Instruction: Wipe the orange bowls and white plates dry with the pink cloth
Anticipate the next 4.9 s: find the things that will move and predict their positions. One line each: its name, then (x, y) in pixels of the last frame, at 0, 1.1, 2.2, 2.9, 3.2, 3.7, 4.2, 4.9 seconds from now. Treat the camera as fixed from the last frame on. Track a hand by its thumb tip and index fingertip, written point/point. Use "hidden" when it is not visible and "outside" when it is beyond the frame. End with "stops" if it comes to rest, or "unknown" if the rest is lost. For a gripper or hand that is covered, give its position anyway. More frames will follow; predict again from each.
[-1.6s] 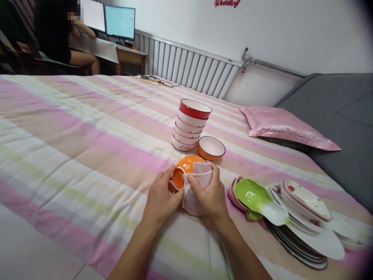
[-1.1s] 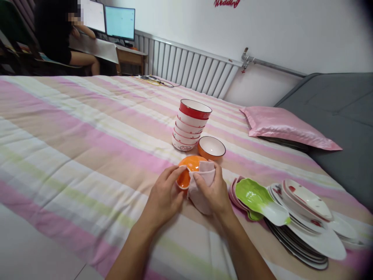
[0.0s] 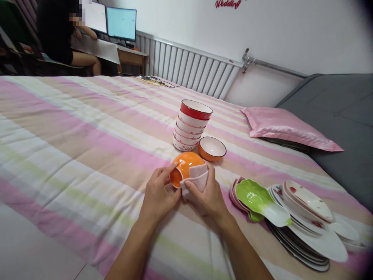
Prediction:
pink cloth: (197, 180) (200, 186) (200, 185) (196, 178) (199, 181) (206, 188) (203, 186) (199, 184)
left hand: (177, 186)/(179, 164) (181, 192)/(188, 172) (182, 187)/(180, 164) (179, 183)/(169, 162) (179, 183)/(168, 162) (188, 185)/(177, 167) (184, 178)/(179, 173) (182, 176)/(181, 170)
right hand: (187, 181)/(203, 161) (200, 174)/(206, 162) (204, 168)/(196, 169) (188, 186)/(190, 174) unknown

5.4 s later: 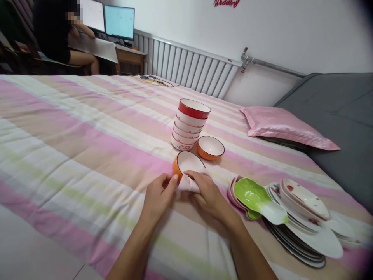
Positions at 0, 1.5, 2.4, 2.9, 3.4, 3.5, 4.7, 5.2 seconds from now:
pink cloth: (188, 184) (188, 208) (182, 214) (187, 211) (186, 210) (186, 210) (185, 201) (169, 204)
left hand: (179, 176)/(177, 184) (187, 184)/(190, 186) unknown
right hand: (195, 191)/(184, 177) (204, 190)/(199, 184) (191, 201)/(191, 204) (195, 190)/(195, 190) (195, 189)/(194, 185) (195, 189)/(195, 185) (223, 178)/(233, 163) (203, 196)/(191, 182)

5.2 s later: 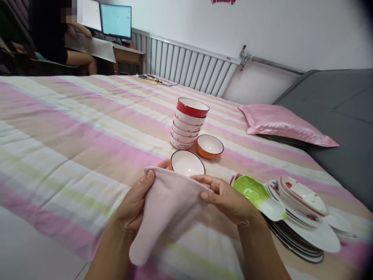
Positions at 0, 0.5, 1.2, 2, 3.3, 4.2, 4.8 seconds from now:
orange bowl: (187, 164) (187, 164) (187, 164) (187, 164) (187, 173) (178, 169) (182, 170)
pink cloth: (168, 202) (182, 190) (198, 208) (188, 199) (205, 196) (187, 184) (191, 184)
right hand: (201, 195)/(190, 181) (225, 163)/(214, 164) (203, 171)/(199, 167) (189, 178)/(189, 161) (203, 174)/(194, 171) (183, 185)/(190, 157) (190, 177)/(195, 156)

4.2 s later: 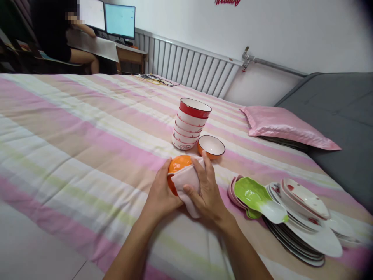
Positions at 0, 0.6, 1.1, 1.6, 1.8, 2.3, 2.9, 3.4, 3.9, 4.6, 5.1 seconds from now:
orange bowl: (180, 169) (185, 170) (191, 180) (184, 174) (180, 171) (179, 169) (181, 169) (176, 167) (173, 164) (175, 163) (172, 161)
pink cloth: (189, 184) (193, 184) (205, 184) (198, 181) (195, 180) (191, 179) (189, 180) (187, 178) (183, 176) (185, 177) (180, 178)
left hand: (188, 192)/(170, 159) (187, 193)/(178, 161) (197, 209)/(189, 164) (189, 189)/(174, 159) (187, 185)/(169, 159) (185, 186)/(166, 159) (180, 190)/(174, 157) (178, 186)/(168, 155) (175, 183)/(160, 154) (169, 180)/(170, 156) (169, 177)/(162, 154)
right hand: (185, 185)/(193, 158) (192, 177)/(197, 157) (209, 166)/(200, 164) unknown

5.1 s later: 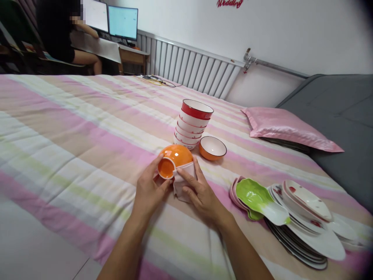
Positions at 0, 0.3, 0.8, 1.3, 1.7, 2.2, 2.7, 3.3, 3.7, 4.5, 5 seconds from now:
orange bowl: (175, 161) (179, 161) (185, 168) (182, 165) (184, 164) (185, 164) (183, 161) (187, 171) (185, 168) (183, 163) (181, 162)
pink cloth: (183, 178) (188, 178) (194, 181) (189, 178) (190, 178) (189, 178) (187, 175) (197, 179) (193, 179) (187, 176) (185, 174)
left hand: (171, 177)/(164, 155) (176, 179)/(167, 156) (184, 184)/(176, 165) (177, 181)/(169, 164) (176, 183)/(179, 160) (174, 181)/(176, 159) (172, 181)/(173, 156) (183, 185)/(178, 163) (181, 183)/(176, 162) (169, 185)/(179, 161) (171, 184)/(176, 159)
right hand: (185, 187)/(179, 169) (191, 182)/(182, 168) (194, 180)/(188, 163) (189, 185)/(183, 166) (190, 184)/(184, 165) (190, 185)/(184, 165) (187, 188)/(180, 167) (194, 185)/(190, 165) (190, 185)/(187, 166) (187, 190)/(180, 169) (188, 189)/(180, 168)

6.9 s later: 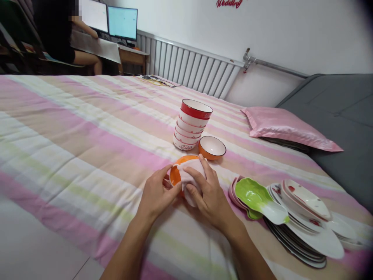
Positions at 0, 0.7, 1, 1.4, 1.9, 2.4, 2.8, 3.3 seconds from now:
orange bowl: (183, 169) (184, 166) (182, 165) (181, 163) (180, 160) (179, 160) (179, 159) (187, 181)
pink cloth: (191, 177) (190, 175) (189, 174) (187, 174) (185, 172) (184, 173) (185, 173) (197, 183)
left hand: (179, 182)/(174, 165) (175, 185)/(181, 162) (176, 184)/(179, 161) (174, 182)/(173, 161) (175, 179)/(168, 160) (171, 182)/(167, 159) (167, 181)/(171, 157) (186, 187)/(182, 168)
right hand: (189, 185)/(184, 168) (189, 186)/(184, 168) (189, 187)/(184, 168) (190, 186)/(181, 167) (189, 187)/(179, 169) (188, 187)/(178, 170) (188, 186)/(179, 169) (195, 185)/(192, 169)

